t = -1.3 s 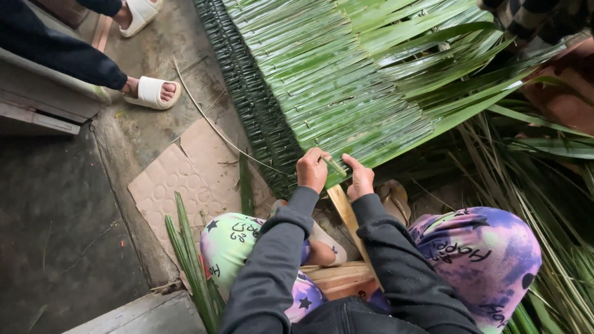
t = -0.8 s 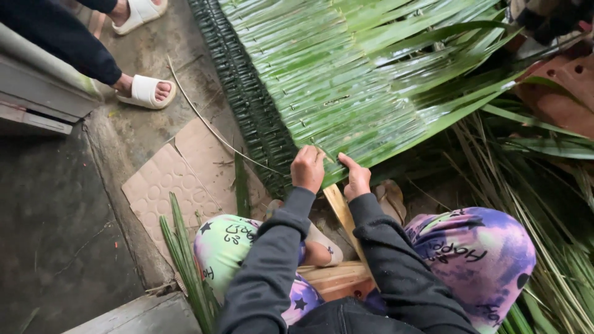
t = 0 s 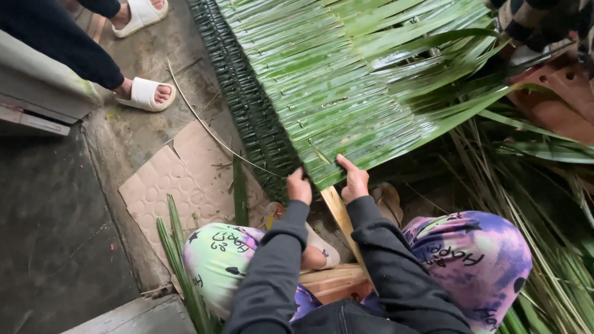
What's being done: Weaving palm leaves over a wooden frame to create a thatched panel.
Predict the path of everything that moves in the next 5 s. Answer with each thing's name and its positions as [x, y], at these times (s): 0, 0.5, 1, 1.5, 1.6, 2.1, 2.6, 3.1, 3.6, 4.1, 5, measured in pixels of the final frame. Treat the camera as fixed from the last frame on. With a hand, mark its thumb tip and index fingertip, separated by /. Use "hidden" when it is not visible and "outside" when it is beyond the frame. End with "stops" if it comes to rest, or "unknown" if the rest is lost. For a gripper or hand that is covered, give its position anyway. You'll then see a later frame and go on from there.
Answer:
thin pale stitching strip: [321, 156] [324, 156] [327, 157] [328, 161] [327, 162] [333, 159] [335, 160] [335, 161] [327, 161] [321, 162] [354, 216]
left hand: [308, 170]/[309, 165] [326, 198]/[323, 188] [314, 183]/[315, 180] [321, 185]/[327, 183] [323, 184]/[329, 182] [333, 183]/[333, 180] [329, 182]/[333, 177] [329, 183]/[334, 179] [322, 172]/[316, 169] [341, 178]/[350, 183] [431, 286]/[428, 284]
right hand: [335, 151]/[347, 159] [340, 148]/[354, 156] [338, 150]/[350, 157] [341, 154]/[352, 162] [340, 155]/[351, 164] [339, 152]/[354, 164] [340, 152]/[356, 165] [341, 153]/[357, 163] [342, 152]/[357, 161] [347, 156]/[350, 158] [348, 149]/[352, 150]

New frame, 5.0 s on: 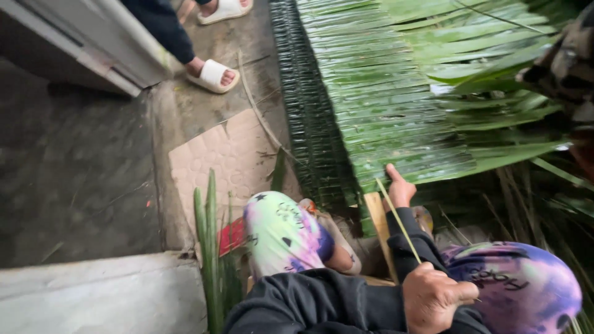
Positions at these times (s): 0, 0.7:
green palm leaf panel on a wooden slat: [404, 97] [396, 80]
left hand: [470, 302]/[468, 299] [411, 299]/[416, 294]
right hand: [391, 166]/[393, 169] [446, 157]/[436, 165]

